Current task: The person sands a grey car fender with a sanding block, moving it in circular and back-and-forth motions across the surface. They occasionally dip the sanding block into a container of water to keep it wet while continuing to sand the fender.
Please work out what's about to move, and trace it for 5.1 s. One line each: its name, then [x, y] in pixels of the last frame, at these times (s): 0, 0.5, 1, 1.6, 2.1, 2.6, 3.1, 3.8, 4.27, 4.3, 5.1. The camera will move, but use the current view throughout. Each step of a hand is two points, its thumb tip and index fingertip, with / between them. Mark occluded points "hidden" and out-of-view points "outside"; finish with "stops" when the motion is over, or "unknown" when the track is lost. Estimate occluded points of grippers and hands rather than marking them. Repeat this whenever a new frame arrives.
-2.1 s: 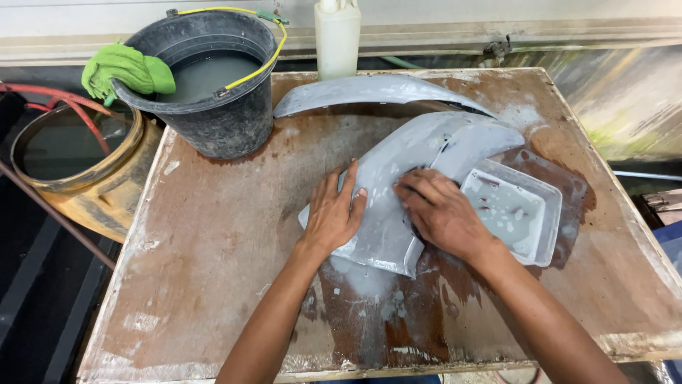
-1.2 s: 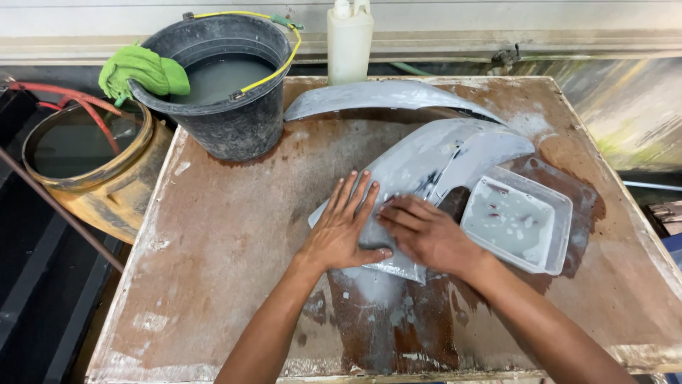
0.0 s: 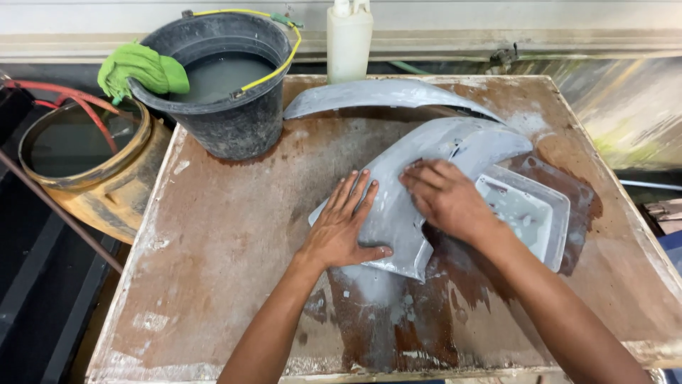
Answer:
small dark sanding block: [413, 174] [392, 211] [397, 204] [399, 196] [407, 191] [411, 177] [402, 197] [406, 197] [414, 174] [415, 174] [403, 195]
right hand: [410, 192]/[404, 181] [391, 228]/[382, 223] [400, 225]/[390, 219] [395, 214]/[387, 206] [404, 206]/[396, 197] [404, 196]/[402, 188] [401, 214]/[392, 203] [404, 216]/[395, 202] [410, 194]/[404, 184] [410, 191]/[403, 180] [402, 214]/[392, 203]

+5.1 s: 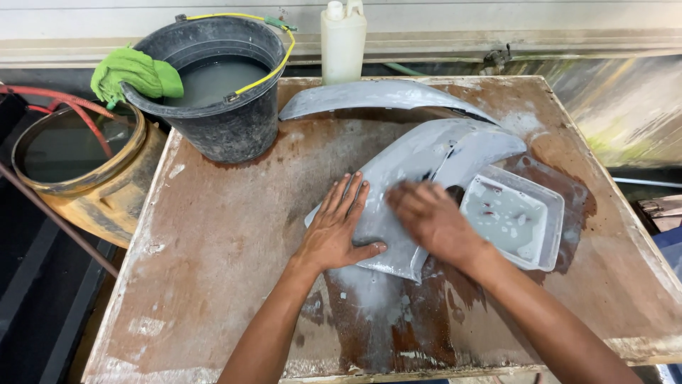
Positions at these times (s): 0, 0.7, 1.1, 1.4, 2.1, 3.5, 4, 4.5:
small dark sanding block: [399, 196] [402, 188] [401, 192] [409, 181] [409, 176] [391, 208] [403, 183] [411, 174]
right hand: [398, 215]/[387, 204] [397, 202]/[391, 192] [401, 210]/[390, 196] [406, 197]/[396, 184] [411, 191]/[400, 178] [394, 229]/[385, 221] [401, 202]/[391, 192] [410, 192]/[400, 180]

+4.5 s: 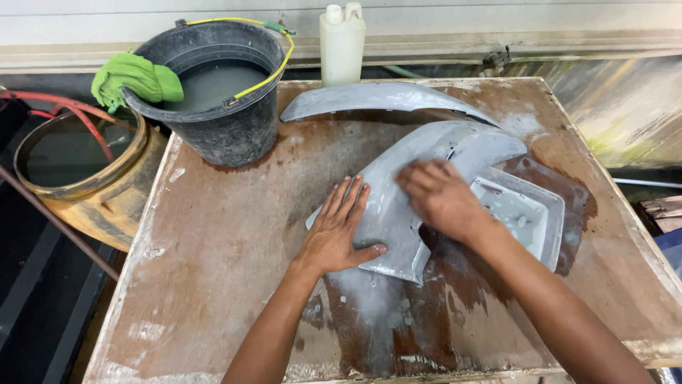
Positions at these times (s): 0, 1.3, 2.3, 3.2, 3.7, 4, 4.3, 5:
small dark sanding block: [409, 176] [409, 176] [398, 200] [406, 194] [404, 200] [391, 226] [416, 175] [404, 206]
left hand: [382, 251]/[367, 187] [382, 251]/[368, 188] [383, 252]/[368, 188] [381, 253]/[367, 189] [367, 229]/[369, 187] [363, 223]/[369, 187] stops
right hand: [409, 194]/[398, 182] [408, 194]/[399, 184] [403, 219]/[388, 208] [403, 211]/[393, 198] [402, 221]/[395, 213] [392, 265]/[381, 228] [406, 214]/[405, 175] [395, 251]/[390, 211]

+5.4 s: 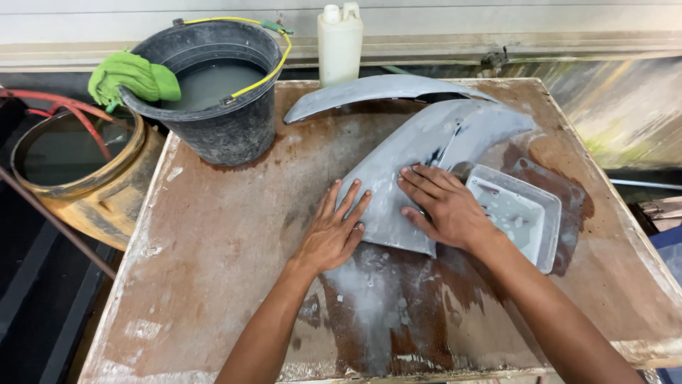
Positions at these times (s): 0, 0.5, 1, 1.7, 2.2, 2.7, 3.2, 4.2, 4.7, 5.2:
wide grey fender panel: [418, 158] [424, 161] [420, 172] stops
small dark sanding block: [412, 176] [409, 212] [417, 188] [401, 220] [406, 181] [404, 183] [397, 252] [402, 185] [407, 175] [404, 185]
left hand: [360, 226]/[369, 193] [372, 215]/[360, 174] [369, 223]/[367, 175] [371, 212]/[371, 177] stops
right hand: [402, 211]/[398, 179] [409, 234]/[397, 218] [409, 209]/[402, 189] [392, 242]/[382, 223] [397, 196]/[391, 178] [396, 196]/[388, 180] [395, 269]/[388, 258] [397, 205]/[388, 197] [404, 191]/[398, 181] [402, 198]/[396, 190]

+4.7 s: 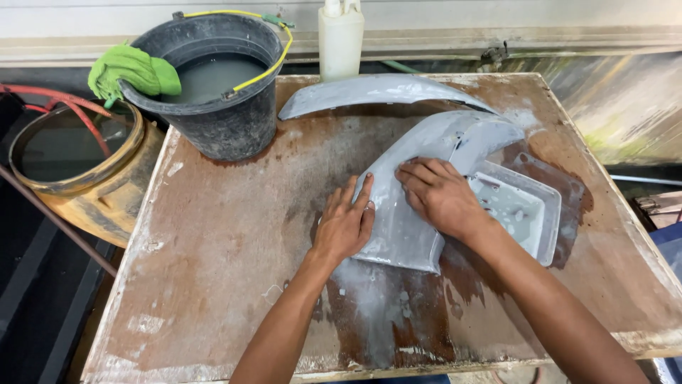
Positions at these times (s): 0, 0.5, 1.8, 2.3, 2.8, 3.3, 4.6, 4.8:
small dark sanding block: [408, 171] [405, 180] [401, 209] [396, 213] [483, 215] [456, 156] [398, 200] [406, 179]
right hand: [405, 187]/[399, 177] [403, 194]/[397, 186] [400, 228]/[387, 221] [395, 237]/[389, 233] [481, 220]/[482, 216] [466, 166]/[451, 156] [398, 217]/[385, 210] [401, 195]/[395, 190]

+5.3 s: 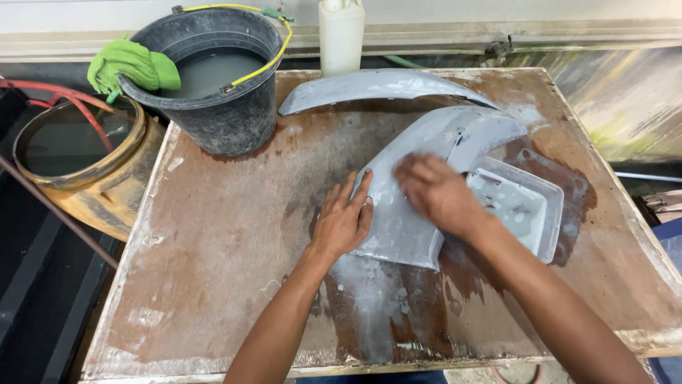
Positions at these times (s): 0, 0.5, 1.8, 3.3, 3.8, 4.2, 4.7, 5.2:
small dark sanding block: [406, 169] [405, 165] [388, 224] [387, 219] [396, 211] [405, 196] [414, 187] [418, 173]
right hand: [401, 185]/[396, 180] [400, 181]/[394, 173] [395, 240]/[386, 237] [392, 238]/[382, 234] [400, 228]/[391, 224] [404, 211]/[397, 209] [413, 200]/[405, 195] [416, 188]/[407, 176]

